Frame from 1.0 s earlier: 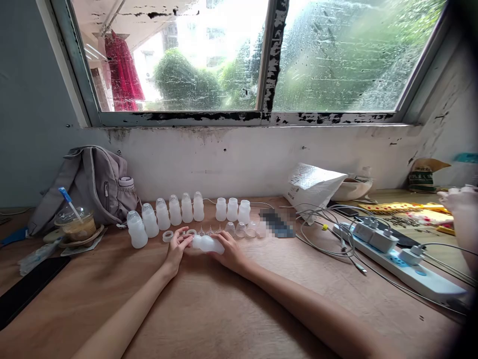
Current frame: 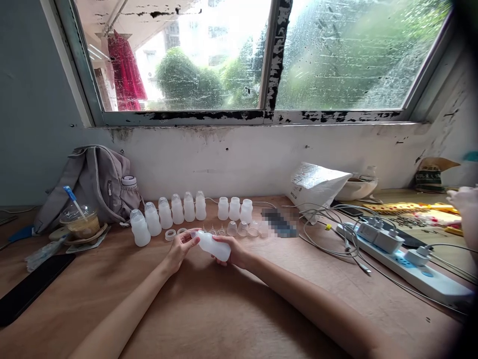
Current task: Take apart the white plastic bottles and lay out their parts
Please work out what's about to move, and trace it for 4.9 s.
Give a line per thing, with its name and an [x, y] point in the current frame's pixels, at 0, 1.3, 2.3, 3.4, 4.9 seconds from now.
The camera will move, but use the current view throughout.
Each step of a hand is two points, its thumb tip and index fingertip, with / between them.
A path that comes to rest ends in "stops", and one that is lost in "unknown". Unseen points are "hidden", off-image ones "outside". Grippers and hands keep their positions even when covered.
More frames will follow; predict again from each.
white plastic bottle: [217, 248] [211, 254] [202, 247] [203, 251] [210, 264]
white screw ring with clear nipple: [202, 237] [199, 237] [213, 233] [217, 239] [227, 259]
clear bottle cap: [232, 228] [232, 228] [232, 229] [226, 234] [234, 258]
left hand: [199, 238]/[201, 230] [201, 235]/[203, 237] [207, 243]/[206, 236] [209, 248]/[209, 241] [218, 265]/[218, 255]
right hand: [214, 237]/[210, 249] [208, 249]/[204, 246] [236, 227]/[229, 222] [224, 222]/[226, 230] [223, 237]/[222, 249]

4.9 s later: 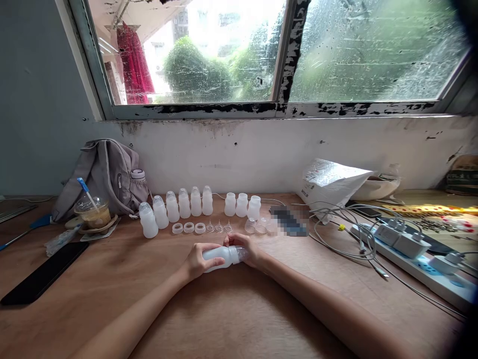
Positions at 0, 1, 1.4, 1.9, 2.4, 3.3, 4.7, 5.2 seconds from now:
white plastic bottle: [216, 259] [220, 200] [218, 203] stops
white screw ring with clear nipple: [234, 255] [224, 188] [218, 193] stops
white screw ring: [200, 228] [200, 228] [200, 228] [199, 232] [209, 241] [210, 247] [218, 241] [217, 243]
clear bottle nipple: [229, 227] [229, 227] [229, 227] [229, 227] [228, 228] [211, 245] [219, 239] [217, 241]
clear bottle cap: [241, 254] [224, 184] [217, 189] stops
left hand: [224, 260]/[225, 250] [205, 241]/[204, 228] [202, 238]/[200, 226] [202, 240]/[201, 233] [210, 249]/[211, 246] [214, 255]/[214, 239] [211, 251]/[217, 240] [212, 248]/[217, 240]
right hand: [230, 233]/[228, 245] [219, 190]/[219, 181] [214, 193]/[214, 188] [218, 197]/[218, 190] [227, 229]/[229, 228] [219, 238]/[214, 237] [222, 239]/[224, 239] [217, 240]/[216, 237]

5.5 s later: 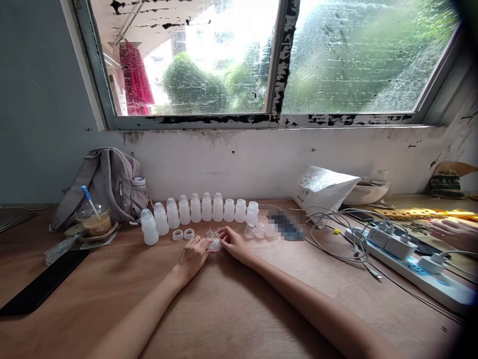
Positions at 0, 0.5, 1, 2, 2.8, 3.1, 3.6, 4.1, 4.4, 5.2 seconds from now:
white plastic bottle: [229, 210] [229, 211] [234, 237] [226, 247] stops
clear bottle nipple: [216, 243] [209, 241] stops
left hand: [212, 250]/[212, 244] [208, 246]/[210, 239] [205, 244]/[209, 241] [202, 234]/[202, 247] [203, 235]/[203, 248] [203, 236]/[205, 245] [204, 239]/[207, 238] [202, 242]/[206, 237] [206, 242]/[206, 237] [204, 236]/[206, 239]
right hand: [221, 239]/[219, 233] [231, 210]/[231, 204] [231, 230]/[234, 221] [226, 253]/[223, 239] stops

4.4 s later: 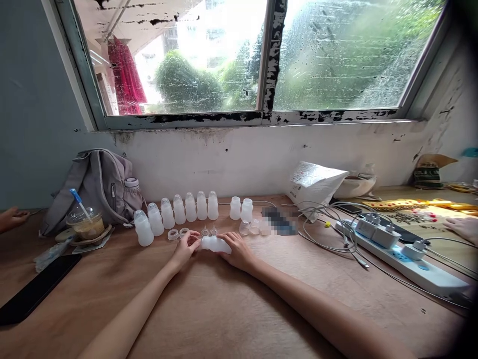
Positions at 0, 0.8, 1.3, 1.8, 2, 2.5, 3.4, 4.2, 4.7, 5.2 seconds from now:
white plastic bottle: [220, 245] [220, 245] [221, 244] [221, 244] [220, 246] [222, 251] [199, 245] [210, 246] stops
white screw ring: [205, 242] [205, 241] [206, 241] [205, 240] [204, 242] [206, 245] [203, 230] [221, 237] [221, 242] [220, 242]
clear bottle nipple: [200, 241] [200, 240] [200, 240] hidden hidden hidden [205, 223] [225, 232] [226, 238] [224, 238]
clear bottle cap: [244, 228] [244, 228] [244, 228] [244, 228] [244, 228] [244, 228] [244, 228] [226, 231] [227, 237] [225, 237]
left hand: [201, 241]/[201, 236] [199, 235]/[201, 238] [202, 238]/[204, 235] [203, 237]/[203, 236] [206, 241]/[206, 238] [209, 245]/[209, 240] [210, 244]/[203, 237] [219, 254]/[211, 244] [220, 257]/[213, 246] [218, 253]/[212, 243]
right hand: [220, 253]/[216, 237] [220, 252]/[216, 237] [220, 251]/[216, 236] [219, 250]/[215, 234] [218, 253]/[215, 236] [218, 250]/[217, 242] [244, 227]/[242, 220] [229, 230]/[233, 230] [228, 236]/[234, 236] [226, 237]/[229, 236]

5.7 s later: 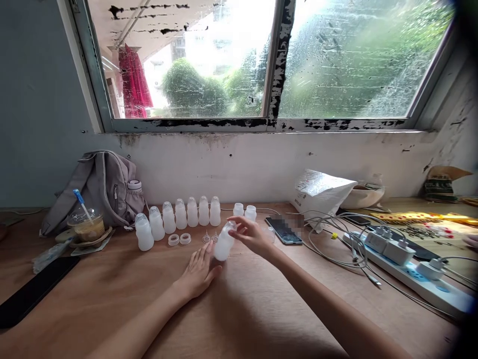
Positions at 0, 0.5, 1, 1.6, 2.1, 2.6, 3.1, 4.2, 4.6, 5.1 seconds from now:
white plastic bottle: [223, 246] [227, 213] stops
white screw ring: [228, 232] [230, 204] stops
white screw ring: [185, 238] [185, 238] [184, 239] [196, 247] [201, 243] [203, 255] [202, 256] [211, 250] [213, 247] [205, 247]
clear bottle nipple: [215, 237] [215, 237] [215, 237] [215, 237] [204, 255] [204, 254] [203, 255] [210, 248] [209, 247] [201, 247]
clear bottle cap: [231, 226] [231, 200] stops
left hand: [218, 266]/[214, 242] [216, 266]/[214, 247] [195, 249]/[195, 238] [198, 251]/[198, 250] [200, 249]/[200, 234] [205, 259]/[205, 249] [205, 255]/[203, 248] [207, 260]/[210, 247] [207, 246]/[204, 240] [205, 245]/[202, 245]
right hand: [229, 230]/[227, 222] [231, 205]/[228, 197] [228, 204]/[226, 197] [219, 234]/[218, 231] [207, 258]/[204, 253] [214, 247]/[209, 247] [215, 248]/[208, 246] [215, 248]/[212, 245] [215, 246]/[211, 240] [225, 233]/[221, 220]

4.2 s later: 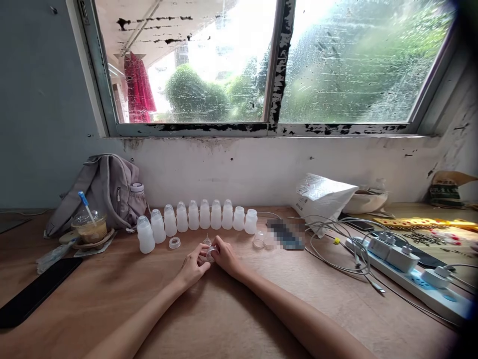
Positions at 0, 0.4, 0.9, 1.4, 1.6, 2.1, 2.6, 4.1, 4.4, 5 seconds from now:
white plastic bottle: [239, 218] [239, 218] [239, 218] [238, 219] [238, 223] [230, 239] [218, 250] [219, 253] [219, 253] [223, 251]
white screw ring: [211, 252] [214, 250] [206, 249] [203, 249] [204, 249] [203, 247] [204, 247] [205, 248] [205, 248] [208, 240]
clear bottle nipple: [211, 250] [209, 250] [202, 249] [200, 249] [200, 249] [199, 247] [199, 246] [200, 246] [201, 246] [203, 235]
left hand: [208, 263]/[211, 250] [207, 249]/[205, 243] [206, 248]/[203, 248] [200, 243]/[202, 247] [200, 243]/[203, 246] [200, 242]/[202, 248] [200, 242]/[200, 247] [201, 246]/[198, 238] [201, 246]/[198, 237] [207, 248]/[207, 238]
right hand: [216, 251]/[213, 248] [216, 249]/[212, 243] [226, 236]/[222, 222] [242, 216]/[242, 212] [240, 219]/[240, 219] [226, 240]/[234, 228] [215, 260]/[214, 240] [215, 262]/[216, 245] [215, 260]/[216, 245] [216, 250]/[215, 246]

